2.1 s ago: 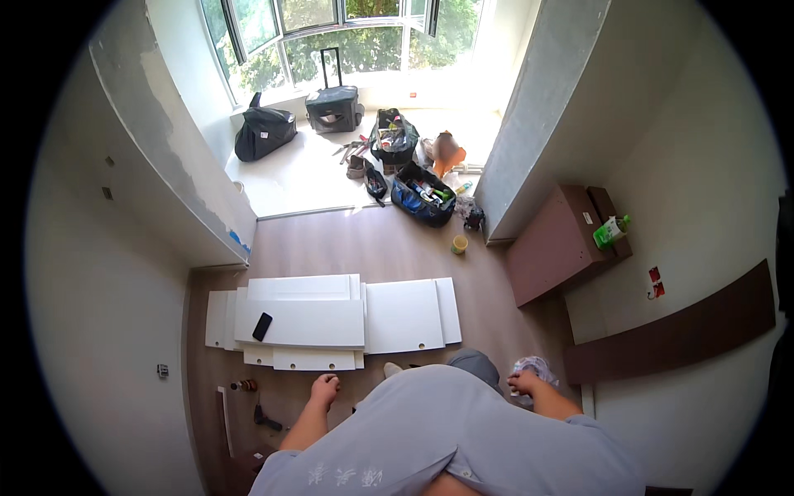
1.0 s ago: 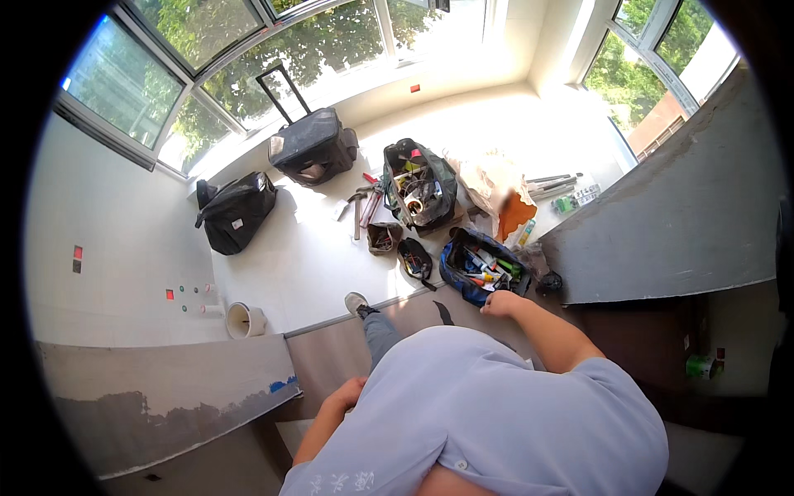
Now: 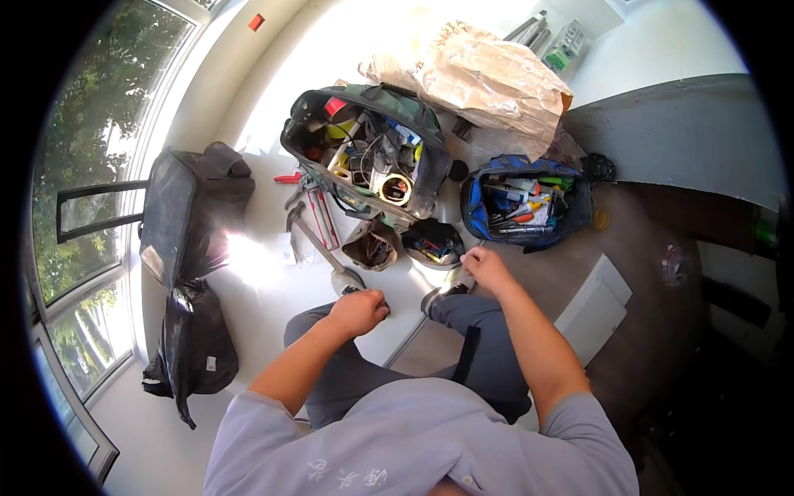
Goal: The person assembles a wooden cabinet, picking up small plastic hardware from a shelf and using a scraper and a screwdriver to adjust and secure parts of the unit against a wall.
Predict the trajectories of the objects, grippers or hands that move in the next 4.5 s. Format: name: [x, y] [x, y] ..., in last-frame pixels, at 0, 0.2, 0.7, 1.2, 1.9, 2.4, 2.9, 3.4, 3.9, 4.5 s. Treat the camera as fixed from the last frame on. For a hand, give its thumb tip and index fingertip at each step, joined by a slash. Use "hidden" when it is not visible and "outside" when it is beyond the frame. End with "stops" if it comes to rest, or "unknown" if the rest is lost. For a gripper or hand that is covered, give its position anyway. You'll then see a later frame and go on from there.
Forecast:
slotted metal scraper blade: hidden hidden hidden hidden [428, 192] [386, 249] [432, 185] [443, 187] stops
left hand: [387, 313]/[380, 309] [392, 262]/[390, 255] [397, 286]/[400, 272] [387, 289]/[390, 275] [389, 273]/[388, 253] [388, 240]/[396, 228] [371, 224]/[373, 205] [364, 238]/[365, 217] [368, 237]/[365, 217] [368, 218]/[364, 215]
right hand: [461, 258]/[465, 262] [430, 193]/[442, 199] [416, 168]/[415, 167] [412, 163]/[409, 161] [442, 194]/[445, 186] [388, 268]/[393, 262] [424, 191]/[429, 192] [435, 195]/[439, 197] stops

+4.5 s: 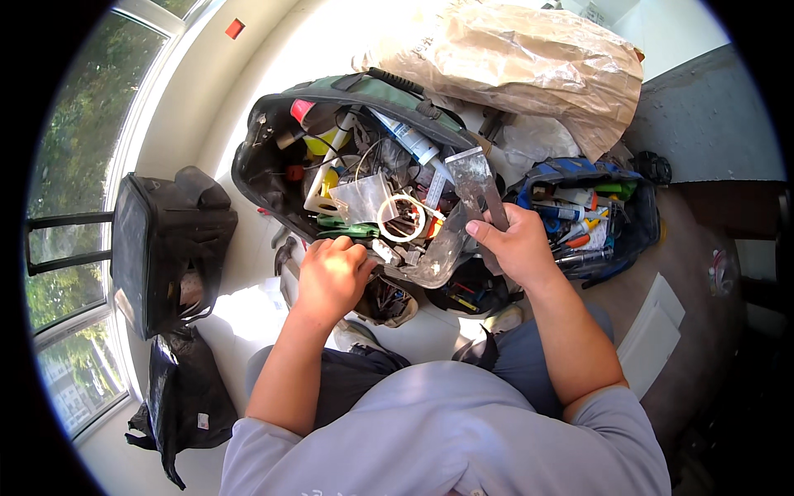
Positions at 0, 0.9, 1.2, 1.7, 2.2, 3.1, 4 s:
slotted metal scraper blade: [480, 207] [498, 188] [497, 194] [494, 193] [496, 191] [477, 200] [471, 220]
blue and white sealant tube: [406, 136] [380, 129] [372, 127] [296, 198] [315, 209] stops
white plastic frame: [325, 174] [325, 174] [325, 174] [340, 147] [353, 125] [323, 174] [329, 196]
left hand: [367, 265]/[360, 260] [411, 154]/[415, 141] [382, 188]/[391, 180] [352, 219]/[345, 193] [386, 165]/[379, 139] [348, 208]/[344, 187] [346, 228]/[346, 209]
right hand: [472, 223]/[479, 228] [481, 193]/[482, 198] [480, 201]/[482, 205] [479, 202]/[479, 204] [479, 199]/[480, 200] [463, 213]/[461, 213] [454, 229]/[454, 232]

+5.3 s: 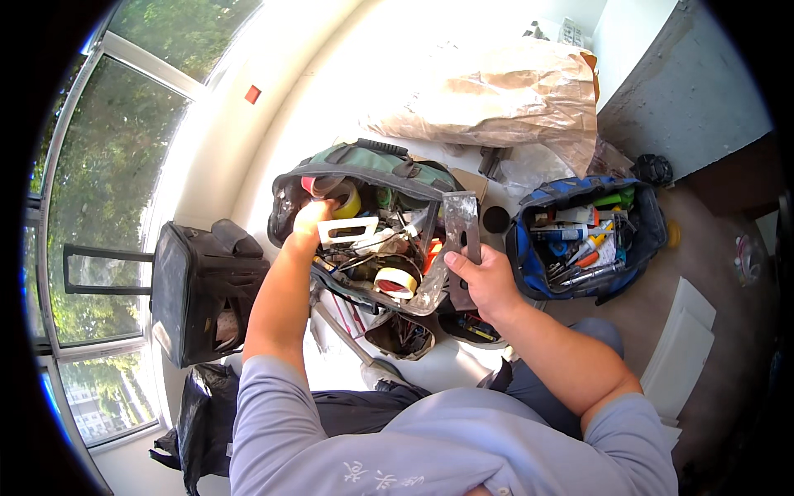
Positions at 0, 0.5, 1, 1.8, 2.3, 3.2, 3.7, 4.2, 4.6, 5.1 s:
slotted metal scraper blade: [463, 248] [468, 244] [476, 237] [476, 242] [471, 240] [467, 247] [575, 415] outside outside [671, 492]
bent screwdriver with red and black handle: hidden hidden hidden hidden hidden [336, 194] [314, 338] [682, 286] [760, 247] hidden
stack of red and yellow tape rolls: [333, 193] [312, 173] [360, 183] [388, 194] [388, 194] [388, 194] hidden hidden hidden hidden
left hand: [337, 209]/[338, 206] [310, 184]/[313, 182] [365, 202]/[367, 196] [340, 180]/[328, 185] [353, 193]/[345, 191] [330, 207]/[325, 201] [318, 382]/[319, 352] [661, 290]/[639, 271] [724, 265]/[719, 261] unknown
right hand: [450, 254]/[452, 257] [456, 252]/[459, 255] [465, 244]/[469, 250] [464, 248]/[468, 253] [458, 249]/[462, 252] [454, 257]/[459, 259] [564, 440]/[560, 433] outside outside [676, 485]/[671, 485]

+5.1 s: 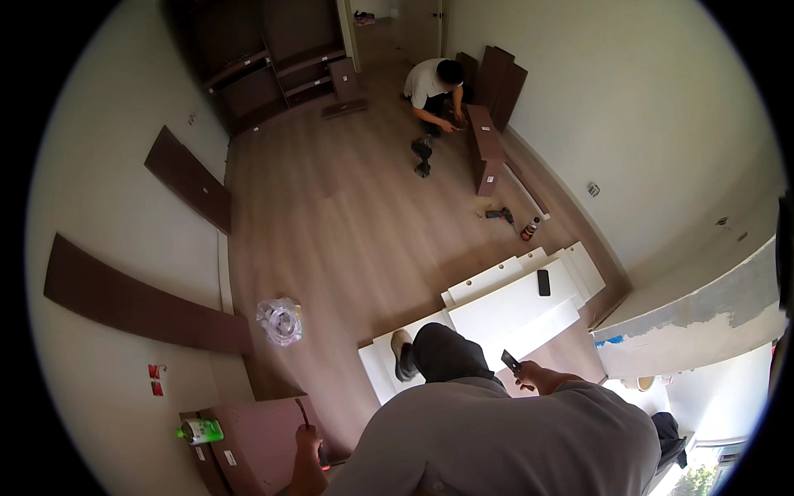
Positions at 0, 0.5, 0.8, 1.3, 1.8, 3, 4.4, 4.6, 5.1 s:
slotted metal scraper blade: [515, 366] [416, 243] [364, 135] [379, 99] [389, 77] [411, 40] [394, 32] [393, 32] [402, 14]
bent screwdriver with red and black handle: [314, 441] [274, 306] [266, 240] [265, 165] [306, 125] [349, 54] [353, 35] [353, 27] [374, 22]
left hand: [315, 427]/[315, 429] [298, 321]/[296, 323] [293, 257]/[291, 259] [271, 164]/[269, 166] [307, 125]/[304, 128] [353, 54]/[350, 55] [355, 35]/[353, 36] [356, 28]/[354, 28] [362, 26]/[361, 27]
right hand: [512, 378]/[513, 378] [425, 255]/[428, 253] [365, 142]/[367, 145] [393, 170]/[395, 175] [388, 80]/[389, 82] [409, 41]/[410, 43] [392, 32]/[393, 33] [391, 31]/[392, 33] [401, 14]/[401, 15]

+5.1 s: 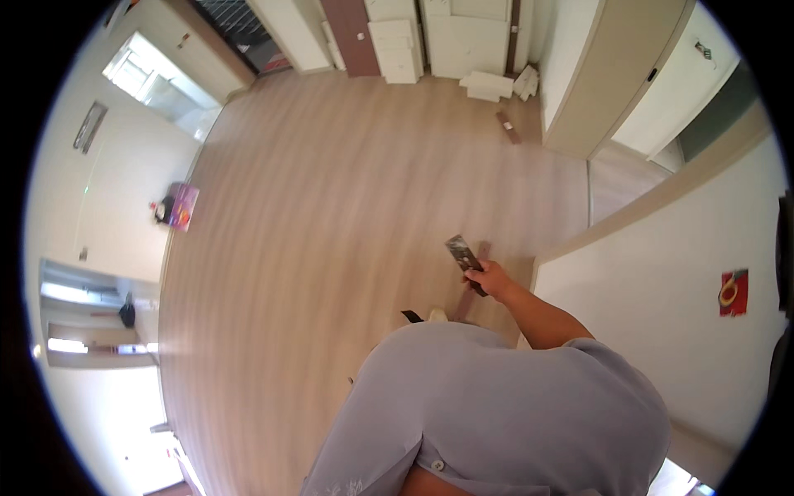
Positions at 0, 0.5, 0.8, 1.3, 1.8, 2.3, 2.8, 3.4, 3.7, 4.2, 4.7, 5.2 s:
slotted metal scraper blade: [466, 263] [481, 181] [522, 172] [612, 131] [684, 156] [727, 175] [755, 195] [762, 230] [771, 237] [781, 239] [781, 215] [775, 196]
bent screwdriver with red and black handle: [372, 368] [339, 235] [454, 128] [606, 110] [685, 144] [727, 159] [725, 154] [754, 193] [757, 204] [776, 222] [781, 215] [776, 198]
left hand: [358, 405]/[355, 407] [348, 240]/[345, 244] [463, 135]/[456, 138] [610, 117]/[604, 119] [687, 149]/[682, 149] [728, 162]/[725, 163] [727, 159]/[725, 159] [754, 196]/[752, 195] [758, 208]/[756, 208] [777, 224]/[775, 225] [783, 218]/[781, 218] [770, 187]/[769, 189]
right hand: [470, 273]/[467, 272] [482, 194]/[483, 198] [521, 179]/[523, 176] [614, 142]/[620, 137] [680, 157]/[684, 168] [728, 183]/[726, 184] [756, 199]/[754, 199] [763, 232]/[761, 232] [773, 240]/[771, 241] [781, 240]/[781, 239] [783, 220]/[782, 219] [777, 199]/[776, 200]

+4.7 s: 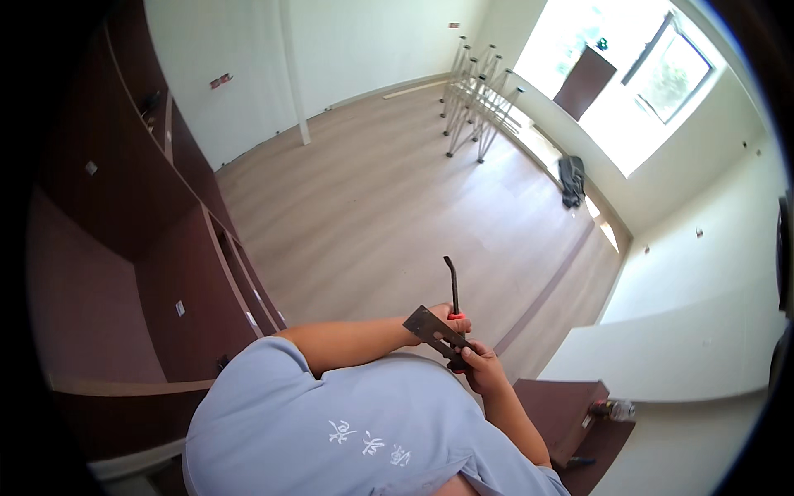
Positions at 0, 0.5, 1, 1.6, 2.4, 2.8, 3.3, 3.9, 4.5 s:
slotted metal scraper blade: [439, 336] [419, 206] [348, 138] [284, 107] [240, 136] [242, 157] [233, 149] [234, 149] [231, 177]
bent screwdriver with red and black handle: [455, 314] [434, 199] [357, 129] [285, 99] [237, 133] [236, 158] [228, 148] [233, 143] [238, 145]
small white plastic hardware pieces: hidden hidden [150, 128] [150, 128] [146, 155] hidden hidden hidden hidden
left hand: [467, 324]/[460, 322] [378, 206]/[380, 213] [283, 161]/[285, 165] [192, 132]/[191, 135] [146, 155]/[142, 160] unknown
right hand: [464, 349]/[456, 347] [437, 206]/[433, 213] [364, 128]/[363, 137] [291, 96]/[293, 102] [242, 129]/[246, 131] [242, 154]/[243, 156] [235, 146]/[235, 148] [238, 140]/[239, 145] [246, 143]/[243, 144]

